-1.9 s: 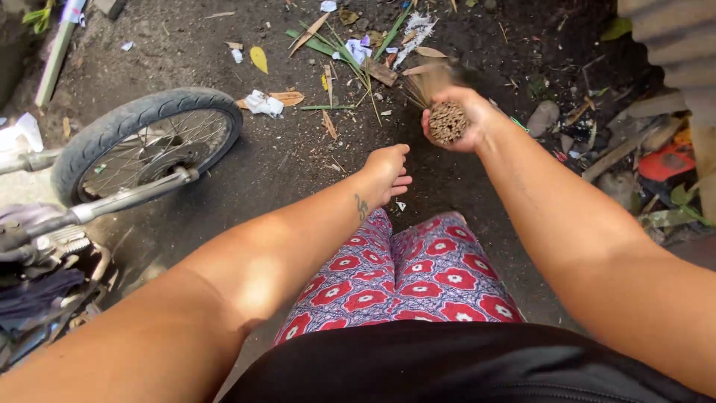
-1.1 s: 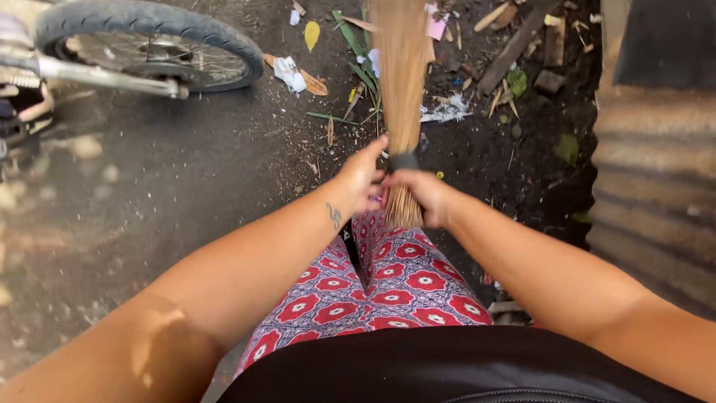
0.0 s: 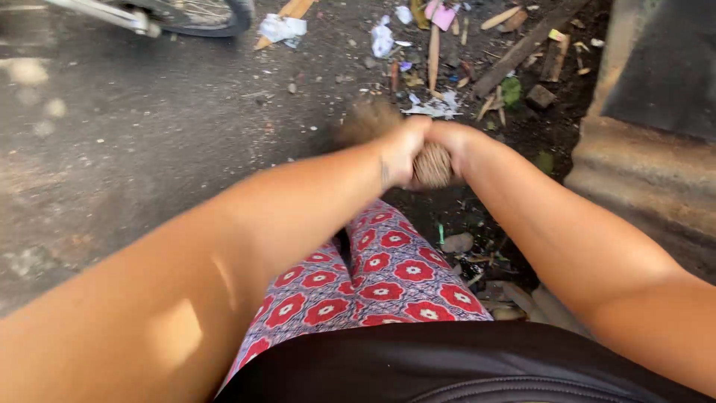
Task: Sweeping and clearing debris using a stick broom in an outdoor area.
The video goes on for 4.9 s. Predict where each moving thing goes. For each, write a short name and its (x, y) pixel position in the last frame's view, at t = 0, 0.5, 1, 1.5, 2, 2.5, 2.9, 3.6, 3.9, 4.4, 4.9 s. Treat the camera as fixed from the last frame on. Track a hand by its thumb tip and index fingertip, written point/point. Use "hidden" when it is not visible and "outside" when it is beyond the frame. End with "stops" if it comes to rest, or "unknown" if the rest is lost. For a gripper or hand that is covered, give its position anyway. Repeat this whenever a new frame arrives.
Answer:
stick broom: (386, 129) (393, 159) (283, 115) outside outside outside outside outside outside outside outside
left hand: (432, 123)/(447, 143) (441, 176)/(438, 182) (323, 114)/(337, 133) outside/(313, 13) outside/(356, 13) (331, 30)/(338, 65) outside/(381, 23) outside outside outside outside
right hand: (410, 132)/(398, 149) (427, 189)/(415, 200) (295, 137)/(278, 153) (295, 15)/(287, 31) (337, 19)/(318, 33) outside outside outside outside outside outside

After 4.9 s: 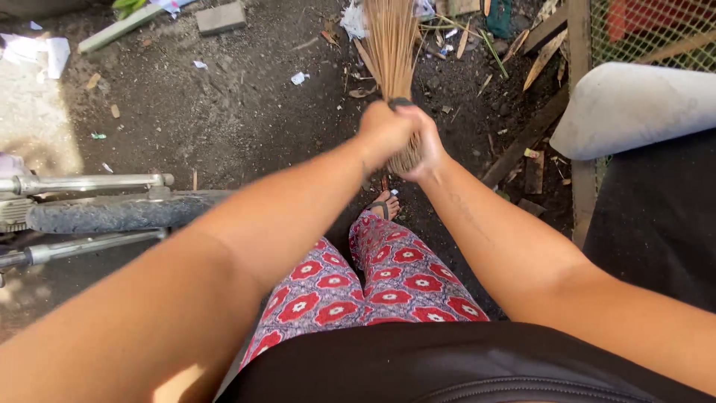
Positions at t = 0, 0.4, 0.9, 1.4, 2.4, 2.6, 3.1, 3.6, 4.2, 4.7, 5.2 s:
stick broom: (395, 81) (362, 155) (170, 91) (142, 36) outside outside outside outside outside outside outside
left hand: (414, 120)/(408, 119) (378, 130)/(382, 136) (202, 103)/(207, 98) (126, 96)/(144, 89) outside outside outside outside outside outside outside
right hand: (402, 107)/(377, 113) (359, 126)/(338, 133) (190, 111)/(186, 131) (136, 90)/(125, 111) outside outside outside outside outside outside outside

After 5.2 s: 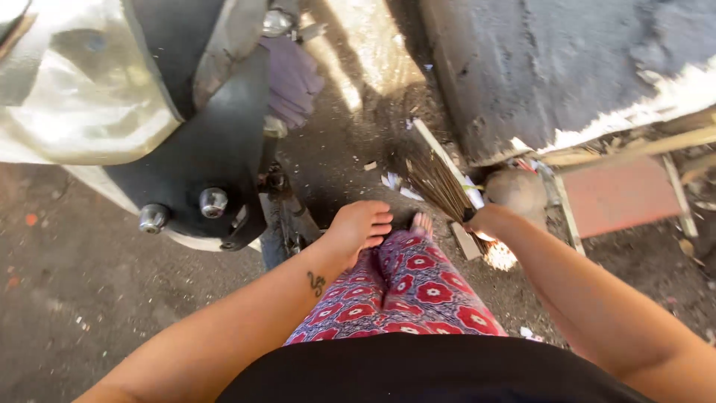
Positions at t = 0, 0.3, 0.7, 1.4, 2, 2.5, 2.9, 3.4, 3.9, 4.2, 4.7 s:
stick broom: (450, 199) (447, 226) (446, 236) (516, 294) (547, 352) (554, 392) (540, 377) outside outside outside outside
left hand: (379, 202)/(390, 207) (401, 231)/(401, 236) (428, 232)/(419, 234) (456, 303)/(444, 297) (448, 308)/(437, 307) (497, 349)/(485, 343) (495, 371)/(482, 362) outside outside outside outside
right hand: (466, 230)/(482, 226) (440, 241)/(439, 254) (472, 246)/(456, 245) (504, 285)/(487, 282) (521, 317)/(507, 309) (515, 370)/(492, 361) (537, 374)/(519, 369) outside outside outside outside

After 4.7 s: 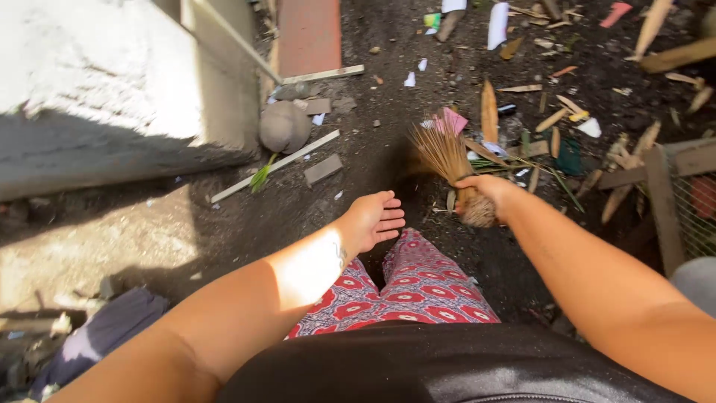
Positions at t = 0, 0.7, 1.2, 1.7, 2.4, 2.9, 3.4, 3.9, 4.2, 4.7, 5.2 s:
stick broom: (456, 170) (465, 171) (488, 148) (501, 58) (515, 130) (557, 51) (610, 19) (611, 5) outside outside outside
left hand: (390, 194)/(399, 203) (474, 166)/(474, 173) (476, 164)/(474, 174) (491, 106)/(477, 88) (498, 143)/(497, 151) (560, 115)/(529, 89) (626, 75)/(602, 76) (610, 19)/(605, 30) outside outside outside
right hand: (458, 184)/(458, 195) (466, 160)/(450, 155) (469, 151)/(453, 147) (490, 83)/(468, 85) (494, 131)/(473, 128) (559, 92)/(534, 98) (631, 53)/(607, 63) (607, 10)/(589, 16) outside outside outside

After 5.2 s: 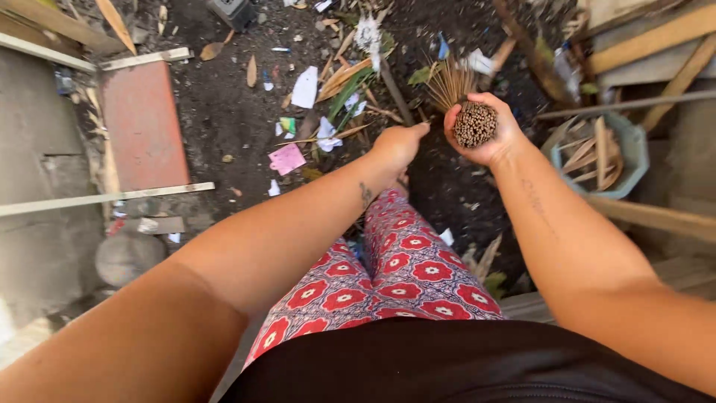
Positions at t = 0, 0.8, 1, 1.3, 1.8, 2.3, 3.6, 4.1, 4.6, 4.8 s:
stick broom: (463, 106) (343, 235) (319, 221) (339, 120) (376, 101) (419, 100) (330, 143) (267, 176) (229, 19) (160, 68)
left hand: (430, 125)/(423, 143) (365, 219)/(364, 235) (331, 205)/(345, 214) (369, 175)/(361, 165) (401, 111)/(403, 120) (446, 79)/(457, 88) (349, 125)/(364, 130) (282, 156)/(292, 163) (223, 43)/(247, 56) (184, 56)/(206, 72)
right hand: (476, 97)/(464, 106) (356, 246)/(362, 259) (334, 218)/(341, 230) (358, 181)/(359, 193) (389, 120)/(383, 134) (434, 92)/(426, 113) (341, 143)/(340, 160) (281, 179)/(286, 195) (232, 62)/(222, 75) (179, 75)/(174, 90)

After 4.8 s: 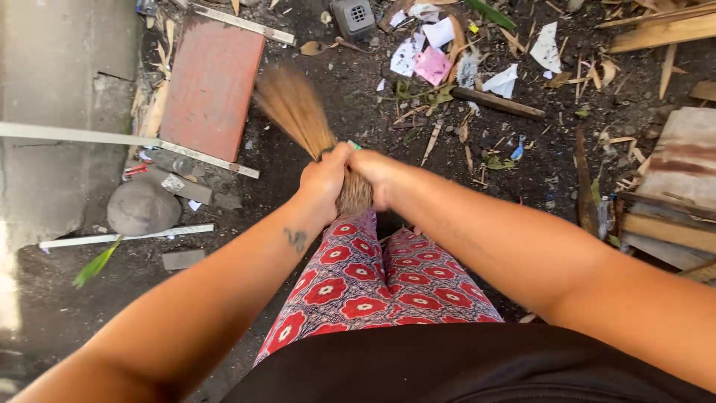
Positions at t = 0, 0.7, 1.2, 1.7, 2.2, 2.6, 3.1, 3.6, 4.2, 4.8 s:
stick broom: (317, 140) (394, 179) (452, 135) (519, 126) (541, 79) (455, 55) outside outside (437, 91) (519, 91)
small dark plastic pot: (354, 16) (354, 16) (354, 16) (354, 16) (354, 16) (354, 16) outside outside stops
left hand: (350, 147)/(353, 156) (444, 171)/(444, 186) (478, 172)/(462, 179) (477, 134)/(459, 148) (447, 150)/(445, 162) (427, 101)/(429, 120) (344, 14)/(360, 54) outside/(366, 25) (459, 68)/(457, 86) (513, 107)/(494, 126)
right hand: (331, 154)/(319, 165) (421, 175)/(403, 189) (446, 172)/(423, 184) (532, 162)/(521, 180) (534, 106)/(527, 115) (437, 86)/(440, 98) (356, 46)/(357, 59) outside (453, 63)/(436, 61) (498, 94)/(473, 84)

